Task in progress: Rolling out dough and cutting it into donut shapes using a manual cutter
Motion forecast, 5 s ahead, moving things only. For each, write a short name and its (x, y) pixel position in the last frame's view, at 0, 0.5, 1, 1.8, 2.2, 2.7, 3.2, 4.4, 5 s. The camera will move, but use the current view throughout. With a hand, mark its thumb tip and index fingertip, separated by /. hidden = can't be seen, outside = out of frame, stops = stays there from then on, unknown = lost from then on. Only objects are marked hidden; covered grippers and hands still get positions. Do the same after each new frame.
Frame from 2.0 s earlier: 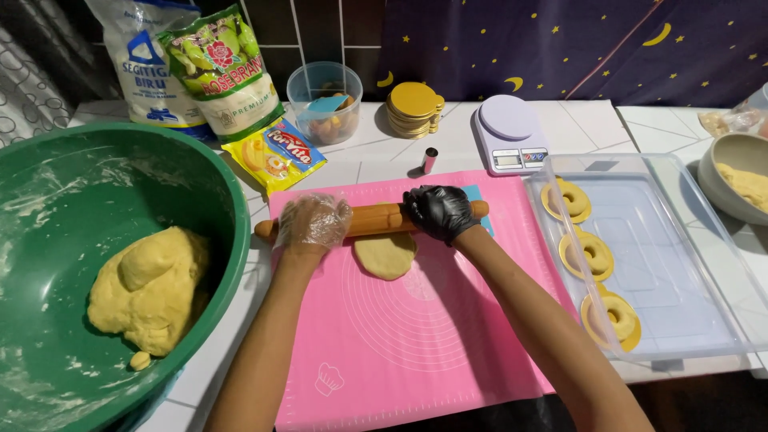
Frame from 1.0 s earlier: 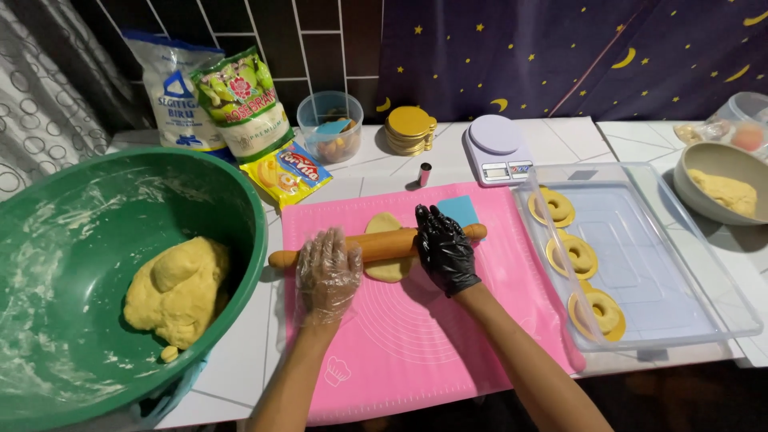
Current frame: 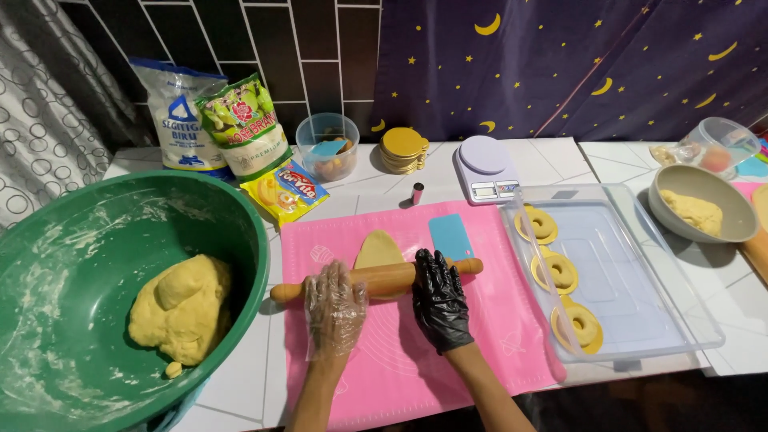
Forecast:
wooden rolling pin: (378, 280) (381, 295) (383, 307) (378, 272) (373, 250) (372, 251) (371, 252) (376, 273) (378, 290)
left hand: (360, 281)/(343, 265) (357, 318)/(346, 288) (373, 331)/(350, 292) (362, 296)/(343, 271) (357, 239)/(342, 252) (349, 230)/(341, 243) (350, 227)/(340, 239) (350, 271)/(347, 263) (360, 300)/(348, 276)
right hand: (416, 287)/(418, 257) (415, 306)/(420, 271) (415, 311)/(417, 294) (404, 287)/(414, 254) (391, 245)/(400, 236) (393, 227)/(401, 232) (397, 230)/(410, 243) (415, 269)/(406, 254) (410, 292)/(409, 270)

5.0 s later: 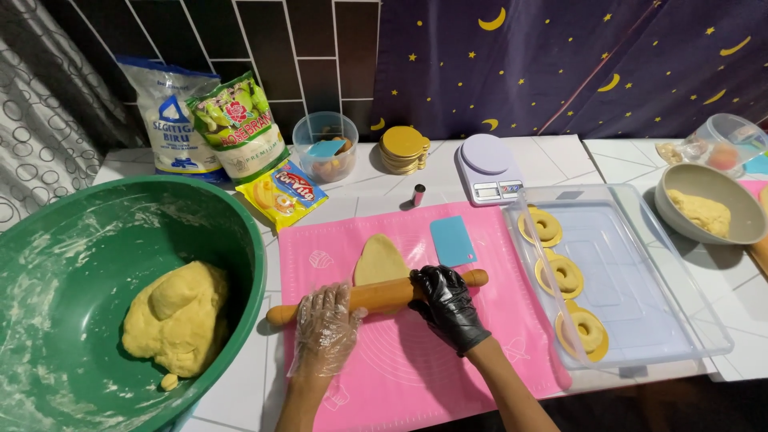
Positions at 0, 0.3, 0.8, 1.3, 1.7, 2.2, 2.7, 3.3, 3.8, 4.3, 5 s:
wooden rolling pin: (379, 296) (379, 305) (383, 321) (385, 311) (375, 261) (376, 268) (375, 291) (378, 293) (378, 276) (376, 262) (374, 284)
left hand: (360, 308)/(347, 283) (368, 322)/(347, 292) (372, 346)/(353, 307) (373, 338)/(358, 304) (363, 281)/(349, 253) (344, 273)/(355, 259) (364, 324)/(358, 278) (366, 327)/(362, 284) (367, 300)/(354, 263) (351, 259)/(350, 255) (361, 293)/(351, 272)
right hand: (411, 299)/(411, 276) (412, 312)/(414, 286) (418, 329)/(429, 307) (413, 319)/(422, 293) (400, 276)/(407, 243) (426, 269)/(406, 249) (428, 285)/(436, 280) (424, 293)/(435, 286) (412, 274)/(412, 254) (412, 249)/(413, 247) (429, 278)/(435, 274)

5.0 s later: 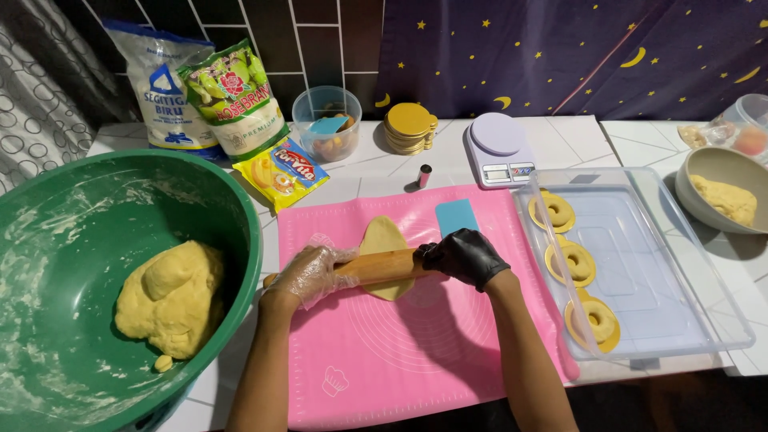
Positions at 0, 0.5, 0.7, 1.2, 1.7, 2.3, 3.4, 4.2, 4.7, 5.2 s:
wooden rolling pin: (374, 269) (378, 279) (377, 280) (378, 283) (382, 293) (379, 251) (375, 271) (380, 288) (379, 300) (374, 259)
left hand: (360, 278)/(350, 255) (359, 301)/(354, 265) (355, 301)/(349, 266) (361, 311)/(352, 272) (354, 328)/(347, 282) (351, 275)/(342, 243) (360, 301)/(352, 270) (359, 329)/(350, 285) (350, 337)/(345, 300) (343, 288)/(335, 256)
right hand: (432, 265)/(438, 260) (436, 279)/(436, 273) (431, 273)/(431, 264) (426, 277)/(427, 268) (421, 315)/(425, 282) (408, 267)/(422, 235) (432, 261)/(434, 254) (440, 290)/(448, 284) (433, 329)/(429, 286) (410, 275)/(421, 238)

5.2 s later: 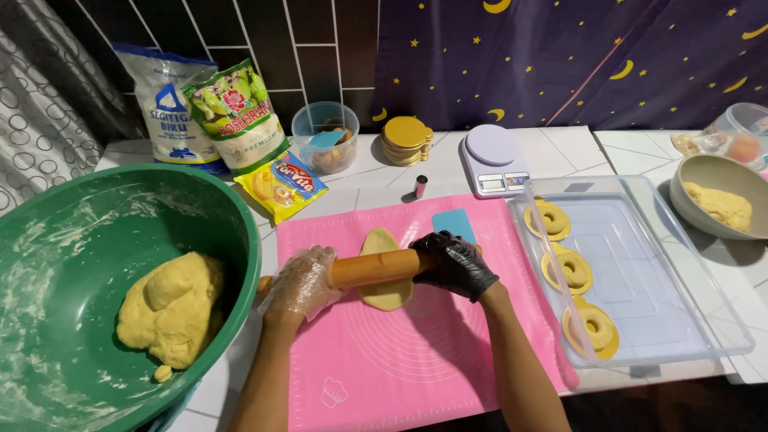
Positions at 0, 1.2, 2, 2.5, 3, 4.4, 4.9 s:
wooden rolling pin: (371, 269) (370, 298) (372, 311) (373, 295) (370, 280) (365, 229) (362, 232)
left hand: (340, 297)/(333, 266) (345, 334)/(338, 295) (353, 354)/(343, 298) (351, 322)/(340, 290) (346, 303)/(334, 272) (321, 225)/(295, 205) (325, 247)/(293, 233)
right hand: (406, 284)/(417, 248) (419, 311)/(419, 280) (429, 344)/(417, 284) (424, 318)/(414, 272) (413, 289)/(414, 262) (417, 221)/(427, 191) (414, 244)/(424, 200)

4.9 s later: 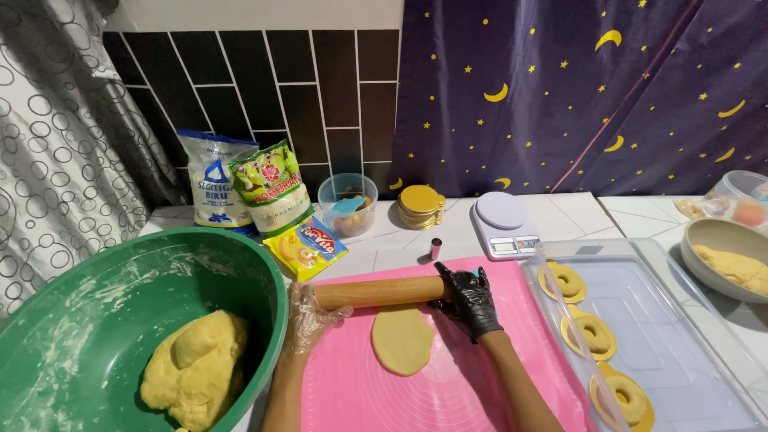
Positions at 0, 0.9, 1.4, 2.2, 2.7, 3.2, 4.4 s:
wooden rolling pin: (379, 293) (389, 309) (387, 319) (390, 353) (390, 327) (389, 318) (391, 361)
left hand: (344, 307)/(314, 294) (347, 308)/(335, 297) (365, 325)/(354, 311) (380, 369)/(365, 348) (385, 337)/(378, 317) (375, 310)/(374, 309) (385, 379)/(390, 343)
right hand: (429, 306)/(438, 262) (448, 304)/(446, 289) (446, 314)/(442, 297) (423, 363)/(439, 347) (417, 318)/(421, 308) (421, 307)/(419, 304) (444, 375)/(427, 344)

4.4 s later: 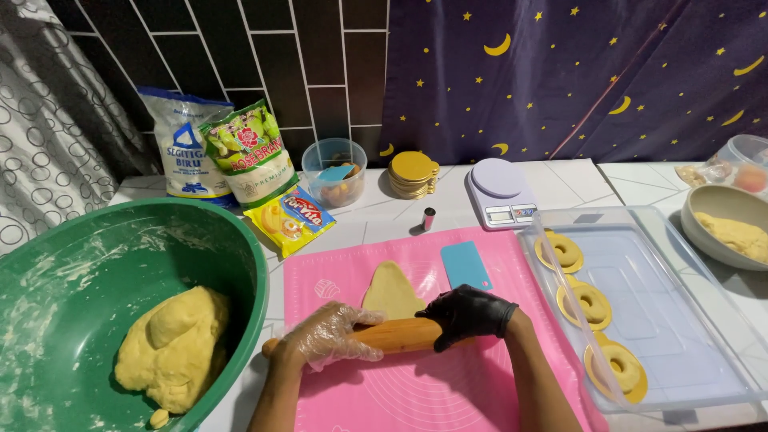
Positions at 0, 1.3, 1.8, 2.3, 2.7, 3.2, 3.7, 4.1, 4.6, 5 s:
wooden rolling pin: (384, 337) (382, 295) (380, 281) (383, 293) (382, 298) (381, 311) (368, 323) (367, 323) (360, 322) (358, 315)
left hand: (378, 357)/(382, 318) (386, 309)/(378, 282) (374, 287)/(365, 270) (368, 288)/(364, 279) (378, 300)/(367, 285) (372, 324)/(366, 295) (315, 270)/(294, 268) (301, 267)/(291, 275) (294, 264)/(284, 256) (311, 249)/(297, 245)
right hand: (440, 350)/(422, 318) (405, 309)/(413, 275) (406, 291)/(406, 265) (410, 293)/(413, 279) (418, 298)/(416, 282) (428, 319)/(422, 293) (422, 343)/(421, 306) (418, 344)/(422, 310) (426, 349)/(423, 306) (422, 346)/(427, 300)

